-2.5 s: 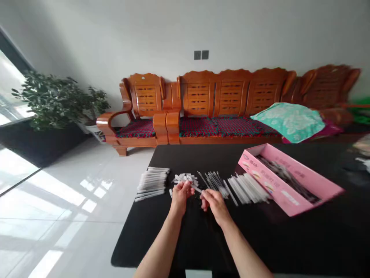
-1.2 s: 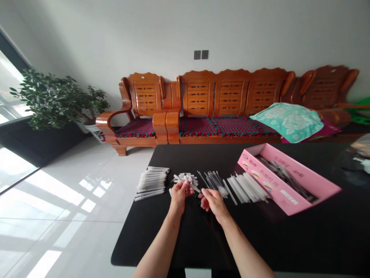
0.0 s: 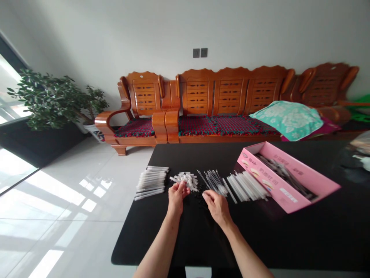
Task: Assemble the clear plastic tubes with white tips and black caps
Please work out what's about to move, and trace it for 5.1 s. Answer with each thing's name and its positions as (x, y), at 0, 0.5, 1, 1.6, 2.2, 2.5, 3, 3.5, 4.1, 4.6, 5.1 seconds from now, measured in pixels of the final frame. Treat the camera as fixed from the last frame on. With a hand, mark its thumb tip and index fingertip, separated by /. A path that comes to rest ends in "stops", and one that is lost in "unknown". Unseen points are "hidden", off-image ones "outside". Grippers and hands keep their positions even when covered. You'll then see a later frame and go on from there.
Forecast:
clear plastic pen tube: (182, 184) (164, 180) (180, 181) (198, 196) (195, 195) (227, 192) (244, 183) hidden hidden hidden hidden
clear plastic pen tube: (149, 195) (149, 195) (149, 195) (149, 195) (149, 195) (149, 195) (149, 195) (149, 195) (148, 195) (151, 200) (178, 187)
thin pen refill: hidden (213, 187) (218, 181) hidden hidden hidden hidden hidden hidden hidden hidden
white pen cap: hidden hidden hidden (189, 181) (182, 180) (167, 173) (179, 186) (180, 179) hidden hidden hidden
left hand: (186, 181)/(187, 183) (166, 173)/(167, 176) (185, 181)/(186, 182) (190, 180)/(194, 181) (175, 173)/(177, 176) (167, 170)/(170, 170) (183, 186)/(181, 187) (184, 183)/(184, 178) (165, 190)/(166, 187) (161, 195)/(163, 194) (189, 190)/(192, 189)
right hand: (203, 194)/(202, 196) (219, 192)/(221, 202) (221, 186)/(220, 185) (201, 192)/(195, 198) (199, 197)/(196, 208) (225, 195)/(222, 202) (241, 180)/(242, 183) (229, 189)/(227, 186) (229, 190)/(227, 186) (230, 190)/(228, 187) (201, 191)/(200, 199)

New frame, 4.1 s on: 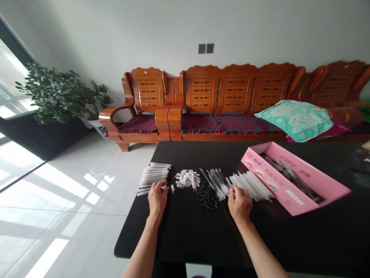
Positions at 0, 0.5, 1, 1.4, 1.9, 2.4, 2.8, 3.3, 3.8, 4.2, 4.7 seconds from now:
clear plastic pen tube: (150, 192) (153, 196) (181, 185) (193, 182) (192, 185) (190, 184) (190, 184) (191, 184) (190, 182) (183, 179) (183, 185)
black pen tip: hidden hidden hidden hidden hidden hidden hidden hidden (201, 190) (204, 195) (222, 192)
left hand: (167, 187)/(168, 184) (163, 192)/(165, 191) (191, 188)/(195, 187) (192, 184)/(192, 183) (190, 180)/(191, 182) (190, 179)/(190, 182) (190, 179)/(190, 183) (191, 179)/(191, 183) (191, 177)/(191, 181) (185, 176)/(186, 179) (184, 181)/(185, 184)
right hand: (232, 189)/(230, 186) (232, 189)/(231, 186) (204, 190)/(202, 197) (204, 189)/(201, 196) (203, 190)/(199, 200) (203, 190)/(200, 198) (202, 191)/(200, 197) (200, 193)/(200, 196) (200, 189)/(201, 192) (204, 192)/(203, 198) (220, 190)/(218, 192)

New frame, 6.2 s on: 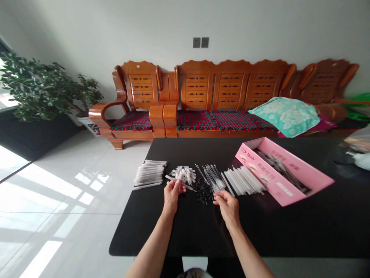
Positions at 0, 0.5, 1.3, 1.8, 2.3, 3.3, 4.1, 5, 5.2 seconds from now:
clear plastic pen tube: (179, 183) (178, 182) (164, 177) (181, 177) (196, 189) (235, 183) hidden hidden hidden
clear plastic pen tube: (147, 185) (147, 185) (147, 185) (147, 185) (147, 185) (147, 185) (147, 185) (149, 188) (164, 180)
thin pen refill: hidden hidden (207, 187) (216, 178) hidden hidden hidden hidden hidden
white pen cap: hidden hidden hidden hidden (186, 175) (175, 176) (171, 174) hidden hidden
left hand: (180, 180)/(182, 181) (180, 180)/(182, 181) (167, 171)/(168, 172) (185, 176)/(187, 178) (186, 173)/(190, 173) (180, 175)/(178, 174) (172, 174)/(171, 171) (156, 185)/(158, 185) (173, 181)/(176, 181)
right hand: (215, 195)/(215, 193) (217, 192)/(214, 191) (216, 192)/(219, 202) (220, 180)/(219, 180) (200, 187)/(194, 195) (233, 181)/(234, 186) (233, 181)/(233, 182) (230, 181)/(229, 182) (210, 182)/(209, 186)

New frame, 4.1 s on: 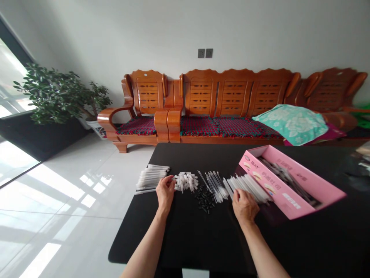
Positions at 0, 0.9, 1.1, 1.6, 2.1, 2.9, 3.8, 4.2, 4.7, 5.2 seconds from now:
clear plastic pen tube: (147, 191) (151, 193) (167, 186) (190, 182) (188, 184) (186, 184) (186, 184) (182, 182) (180, 182) (168, 181)
left hand: (175, 180)/(174, 177) (159, 190)/(160, 190) (176, 186)/(179, 187) (188, 182)/(188, 184) (189, 178)/(189, 182) (188, 179)/(188, 183) (188, 179)/(189, 183) (184, 178)/(184, 182) (182, 177)/(182, 181) (171, 174)/(172, 176)
right hand: (237, 189)/(236, 191) (233, 190)/(233, 191) (213, 189)/(212, 193) (204, 187)/(201, 196) (200, 188)/(198, 197) (199, 190)/(198, 195) (197, 192)/(198, 194) (201, 193)/(202, 195) (207, 195)/(207, 197) (211, 193)/(210, 198)

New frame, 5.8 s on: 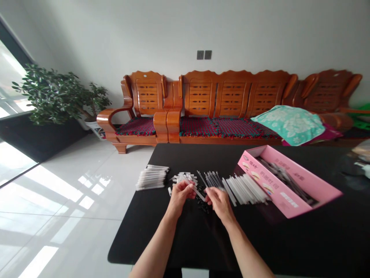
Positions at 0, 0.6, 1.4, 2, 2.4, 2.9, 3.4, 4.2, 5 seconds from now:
clear plastic pen tube: (194, 191) (194, 196) (236, 189) hidden hidden hidden hidden hidden hidden
clear plastic pen tube: (150, 187) (150, 187) (150, 187) (150, 187) (150, 187) (149, 193) (172, 187) (186, 183) (186, 184)
white pen cap: hidden (190, 183) (175, 182) (178, 180) hidden hidden hidden hidden hidden
left hand: (195, 185)/(195, 185) (191, 179)/(195, 183) (179, 181)/(178, 181) (180, 183)/(179, 179) (157, 188)/(159, 184) (156, 191)/(158, 190) (182, 186)/(184, 186) (187, 179)/(188, 182) (187, 179)/(187, 181)
right hand: (207, 189)/(204, 194) (199, 193)/(195, 202) (233, 189)/(234, 192) (225, 191)/(224, 189) (226, 191)/(225, 189) (226, 191)/(225, 189) (203, 189)/(201, 198) (201, 186)/(197, 195) (198, 189)/(198, 194)

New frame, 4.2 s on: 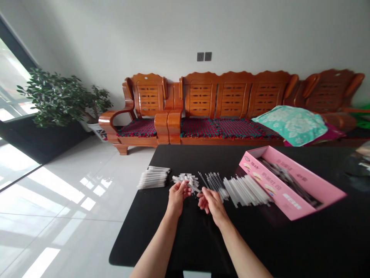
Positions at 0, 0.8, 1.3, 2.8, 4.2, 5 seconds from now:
clear plastic pen tube: (187, 185) (188, 185) (188, 184) (187, 184) (180, 184) (169, 183)
black pen tip: hidden hidden hidden (201, 193) (209, 194) hidden
left hand: (188, 181)/(189, 183) (188, 180)/(188, 182) (188, 180)/(188, 183) (187, 180)/(187, 184) (180, 179)/(180, 181) (173, 177)/(174, 179)
right hand: (202, 187)/(198, 197) (199, 190)/(199, 195) (199, 191)/(199, 197) (200, 189)/(198, 197) (208, 192)/(209, 194) (209, 193)/(209, 199)

